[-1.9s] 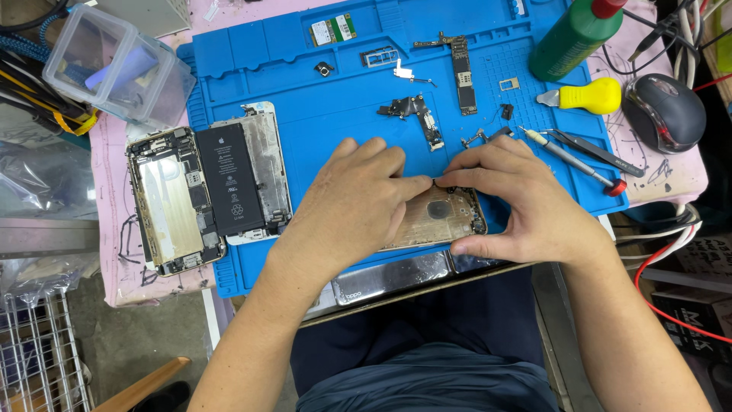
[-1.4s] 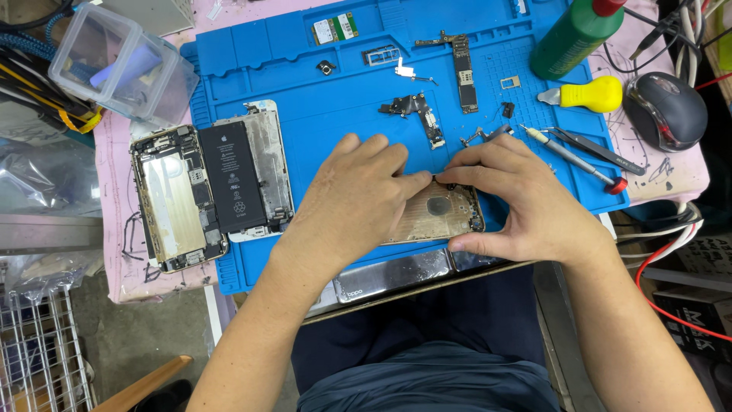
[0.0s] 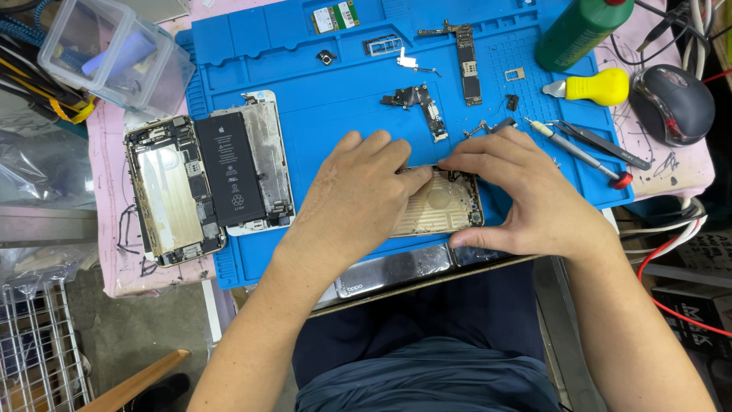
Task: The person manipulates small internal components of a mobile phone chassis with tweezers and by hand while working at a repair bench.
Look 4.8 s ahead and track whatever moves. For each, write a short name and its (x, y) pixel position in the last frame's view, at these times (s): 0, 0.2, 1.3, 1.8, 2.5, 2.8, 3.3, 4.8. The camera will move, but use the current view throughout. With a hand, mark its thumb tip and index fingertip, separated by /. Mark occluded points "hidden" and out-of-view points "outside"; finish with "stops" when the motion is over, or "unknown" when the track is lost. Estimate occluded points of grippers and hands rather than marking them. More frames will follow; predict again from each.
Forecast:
left hand: (411, 189)/(425, 172) (412, 192)/(423, 174) (406, 185)/(412, 174) (406, 183)/(409, 178) (380, 163)/(400, 134) (387, 177)/(405, 166) (413, 176)/(405, 176) (437, 185)/(430, 182)

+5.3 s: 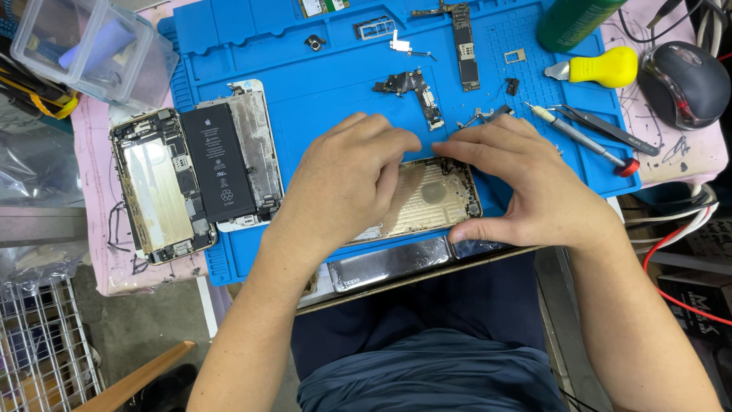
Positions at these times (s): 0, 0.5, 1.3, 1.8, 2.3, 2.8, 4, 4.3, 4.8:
left hand: (402, 156)/(413, 148) (397, 157)/(410, 152) (415, 161)/(413, 159) (415, 151)/(403, 151) (413, 168)/(411, 161) (409, 169)/(414, 163) (407, 172)/(412, 165) (400, 159)/(414, 139) (411, 159)/(407, 154)
right hand: (452, 247)/(441, 148) (448, 247)/(435, 166) (448, 247)/(435, 173) (449, 240)/(442, 167) (449, 238)/(444, 133) (453, 242)/(470, 91) (454, 241)/(452, 114) (454, 248)/(445, 127) (452, 246)/(445, 122)

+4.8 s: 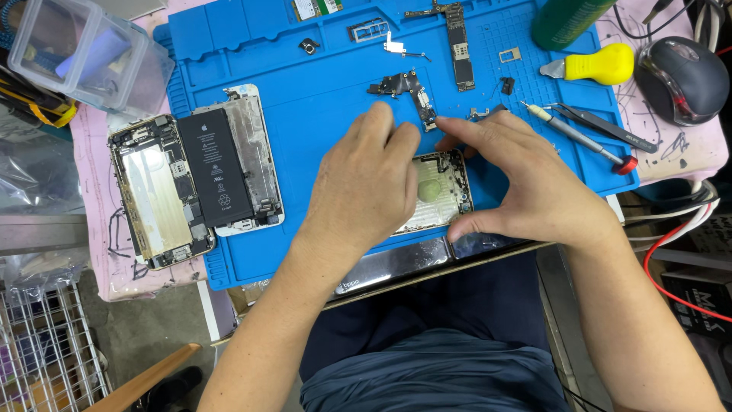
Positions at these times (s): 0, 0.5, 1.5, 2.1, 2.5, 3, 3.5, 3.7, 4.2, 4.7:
left hand: (407, 158)/(403, 153) (409, 164)/(406, 170) (430, 162)/(416, 165) (407, 171)/(411, 153) (406, 174)/(413, 151) (397, 177)/(405, 151) (428, 208)/(416, 167) (426, 211)/(417, 164) (427, 215)/(420, 164) (380, 184)/(377, 151)
right hand: (449, 244)/(441, 120) (459, 191)/(445, 130) (452, 177)/(449, 163) (456, 177)/(447, 151) (460, 182)/(438, 158) (454, 182)/(435, 158) (452, 187)/(433, 162) (453, 186)/(436, 162) (456, 187)/(438, 163) (459, 187)/(432, 166)

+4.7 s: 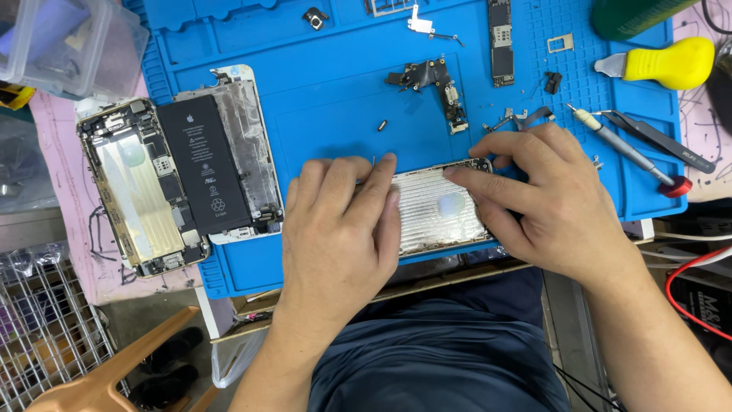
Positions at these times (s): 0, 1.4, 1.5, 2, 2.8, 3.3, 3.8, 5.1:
black tweezers: (661, 141) (661, 141) (661, 141) (661, 141) (661, 141) (661, 141) (674, 120) (524, 140)
small black flex cable: (540, 113) (540, 113) (540, 113) (540, 113) (589, 100) (621, 92) (625, 85) (625, 85)
left hand: (393, 197)/(391, 159) (424, 177)/(416, 182) (421, 181)/(419, 182) (429, 172)/(420, 183) (364, 171)/(386, 159) (345, 160)/(344, 130) (353, 152)/(352, 144) (361, 248)/(372, 206)
right hand: (481, 198)/(454, 175) (499, 187)/(475, 164) (492, 187)/(471, 159) (479, 182)/(463, 144) (583, 123)/(574, 106) (689, 127)/(699, 98) (659, 127)/(671, 112) (514, 145)/(509, 134)

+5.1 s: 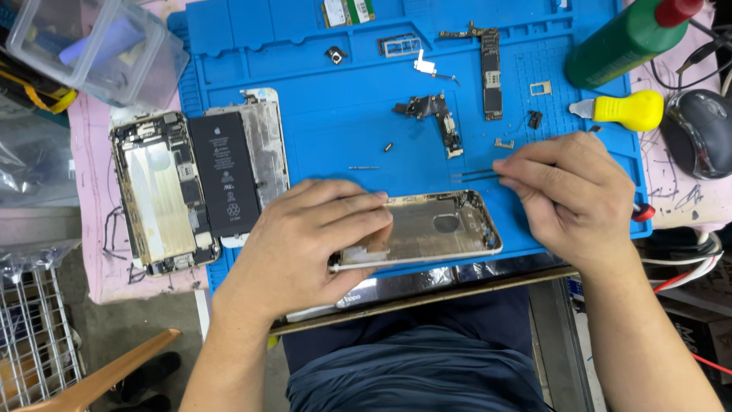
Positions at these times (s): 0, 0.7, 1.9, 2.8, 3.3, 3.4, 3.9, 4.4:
black tweezers: (515, 173) (503, 173) stops
left hand: (368, 260)/(381, 222) (359, 254)/(387, 209) (363, 255)/(388, 213) (374, 247)/(390, 213) (377, 244)/(389, 214) stops
right hand: (506, 177)/(503, 167) (500, 184)/(491, 173) (499, 189)/(492, 178) (500, 185)/(494, 175) (499, 185)/(492, 177) (498, 185)/(491, 177) (498, 185)/(489, 177) (504, 189)/(498, 176)

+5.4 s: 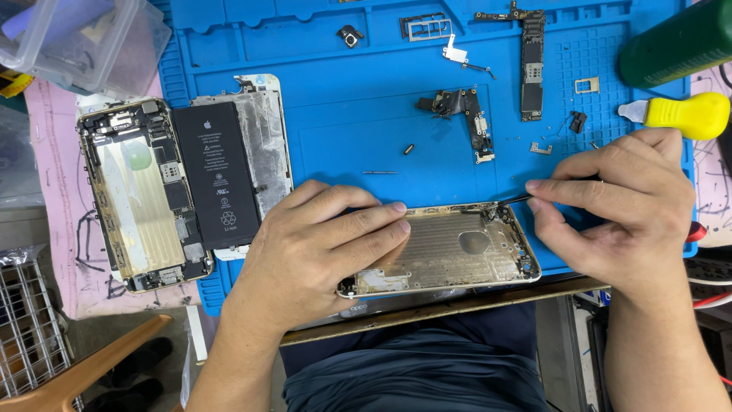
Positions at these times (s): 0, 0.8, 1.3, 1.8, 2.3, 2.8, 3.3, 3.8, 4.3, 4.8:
black tweezers: (556, 193) (556, 191) (540, 187) (541, 190) (540, 190) (541, 191) (541, 191) (540, 191) (539, 191) (546, 189)
left hand: (395, 252)/(406, 228) (393, 254)/(405, 229) (392, 255)/(407, 230) (394, 255)/(406, 228) (394, 256)/(407, 229) (394, 253)/(406, 228) (396, 256)/(408, 228) (397, 256)/(406, 228) (397, 253)/(407, 228) (378, 292)/(412, 234)
right hand: (540, 199)/(539, 192) (540, 201)/(544, 189) (518, 199)/(525, 182) (517, 203)/(519, 191) (518, 201)/(519, 190) (520, 200)/(521, 189) (518, 201)/(520, 193) (520, 201)/(519, 192) (520, 201)/(520, 192) (524, 197)/(523, 189)

